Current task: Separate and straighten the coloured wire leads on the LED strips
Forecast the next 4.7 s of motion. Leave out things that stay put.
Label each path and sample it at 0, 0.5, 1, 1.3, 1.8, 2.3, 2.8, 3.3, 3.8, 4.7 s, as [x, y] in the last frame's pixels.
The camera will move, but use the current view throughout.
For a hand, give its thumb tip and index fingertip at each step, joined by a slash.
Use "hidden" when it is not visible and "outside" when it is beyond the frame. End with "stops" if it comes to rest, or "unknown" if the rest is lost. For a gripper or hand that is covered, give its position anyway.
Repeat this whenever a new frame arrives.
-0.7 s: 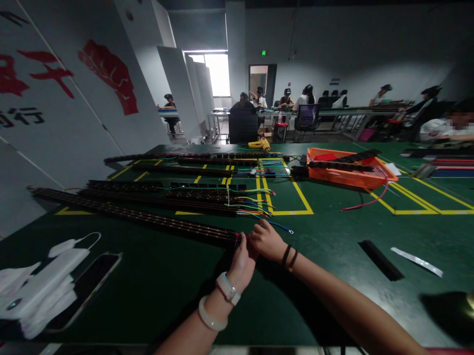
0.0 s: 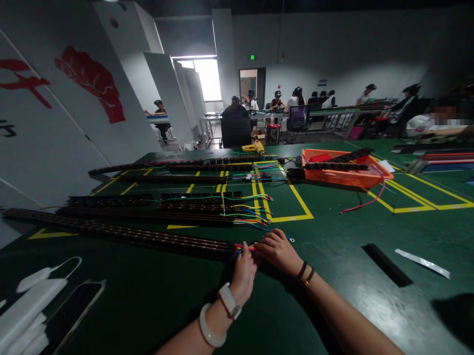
long black LED strip with red, yellow and blue leads: [118, 233] [125, 233] [126, 233] [129, 233] [129, 233] [128, 235] [125, 235] [128, 234] [118, 236] [133, 225]
left hand: [247, 242]/[255, 245] [247, 244]/[255, 246] [248, 244]/[258, 249] [249, 245]/[257, 247] [246, 243]/[258, 248] [248, 245]/[259, 253] [244, 243]/[259, 251] [267, 256]/[273, 273] [241, 251]/[248, 256] [150, 225]/[139, 231]
right hand: [259, 252]/[254, 246] [259, 247]/[261, 245] [253, 236]/[258, 232] [259, 244]/[263, 240] [260, 248]/[267, 251] [257, 241]/[263, 242] [263, 253]/[273, 258] [259, 251]/[269, 255] [257, 253]/[259, 241] [253, 236]/[255, 226]

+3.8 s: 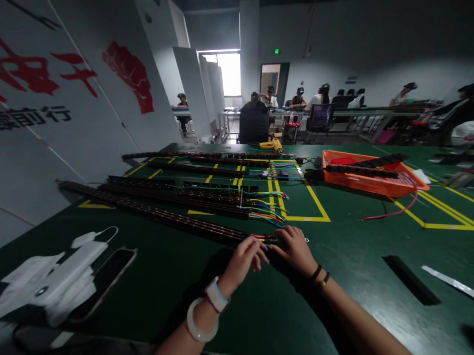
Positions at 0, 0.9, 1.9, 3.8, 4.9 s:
long black LED strip with red, yellow and blue leads: [152, 212] [159, 206] [169, 194] stops
long black LED strip with a loose green wire: [178, 184] [178, 184] [178, 184] [172, 177] [162, 221]
left hand: [259, 241]/[264, 247] [174, 207]/[164, 211] [186, 195]/[173, 200] [181, 176]/[203, 162] [162, 217]/[190, 203]
right hand: [271, 246]/[274, 235] [268, 230]/[269, 221] [263, 217]/[267, 215] [252, 174]/[260, 171] [261, 258]/[257, 249]

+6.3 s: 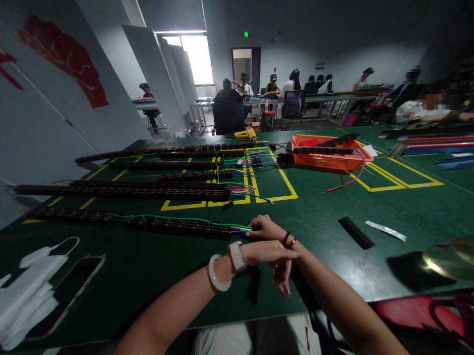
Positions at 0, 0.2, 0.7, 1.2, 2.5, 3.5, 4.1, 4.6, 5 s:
left hand: [288, 241]/[289, 257] [267, 241]/[272, 267] [250, 225]/[257, 229] [246, 226]/[248, 227] [247, 226]/[254, 229] [246, 225]/[254, 229] [246, 229]/[252, 231] stops
right hand: [246, 236]/[248, 233] [247, 235]/[248, 233] [249, 228]/[252, 231] [252, 241]/[243, 232] [262, 243]/[265, 242] [263, 243]/[264, 244] [259, 209]/[260, 210] [261, 237]/[266, 236] [261, 244]/[266, 244]

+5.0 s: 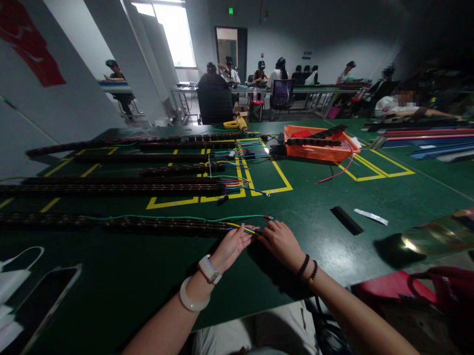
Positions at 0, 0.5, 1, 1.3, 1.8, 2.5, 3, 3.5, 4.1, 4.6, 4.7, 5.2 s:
left hand: [246, 224]/[253, 227] [246, 225]/[252, 227] [246, 225]/[252, 227] [246, 225]/[253, 227] [247, 225]/[253, 228] [245, 226]/[253, 231] [246, 225]/[254, 232] [254, 231]/[259, 243] [257, 234]/[261, 244] [244, 224]/[250, 227] stops
right hand: [261, 237]/[266, 237] [258, 218]/[264, 220] [257, 216]/[264, 217] [262, 235]/[269, 232] [262, 232]/[266, 234] [260, 226]/[265, 223] [264, 237]/[272, 248] [261, 235]/[272, 245] [246, 231]/[245, 218] [245, 227]/[248, 229] [246, 230]/[246, 230] [260, 234]/[257, 227]

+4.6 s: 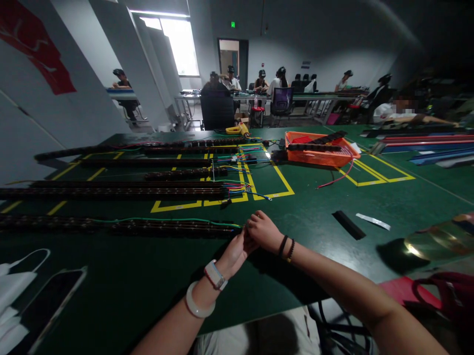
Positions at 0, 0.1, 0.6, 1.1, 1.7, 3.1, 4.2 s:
right hand: [248, 231]/[251, 233] [249, 234]/[249, 234] [263, 237]/[260, 230] [274, 253]/[273, 247] [272, 247]/[271, 246] [269, 244]/[276, 246] [268, 226]/[278, 228]

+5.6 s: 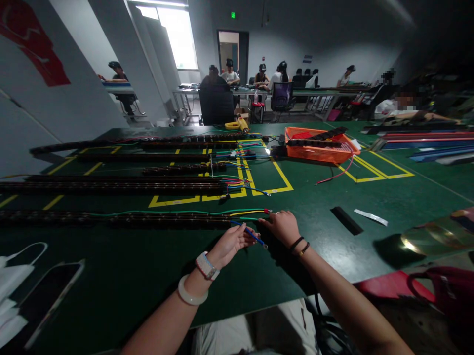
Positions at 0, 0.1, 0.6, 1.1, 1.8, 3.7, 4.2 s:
long black LED strip with a loose green wire: [112, 219] [111, 219] [113, 219] [112, 219] [106, 220] [117, 221] [123, 223]
left hand: [246, 224]/[252, 231] [246, 224]/[253, 231] [249, 225]/[256, 234] [255, 231]/[259, 239] [254, 230]/[258, 240] [243, 219]/[252, 224] [244, 219]/[252, 223]
right hand: [261, 219]/[272, 223] [263, 217]/[273, 222] [262, 231]/[270, 239] [260, 227]/[270, 233] [261, 214]/[264, 209] unknown

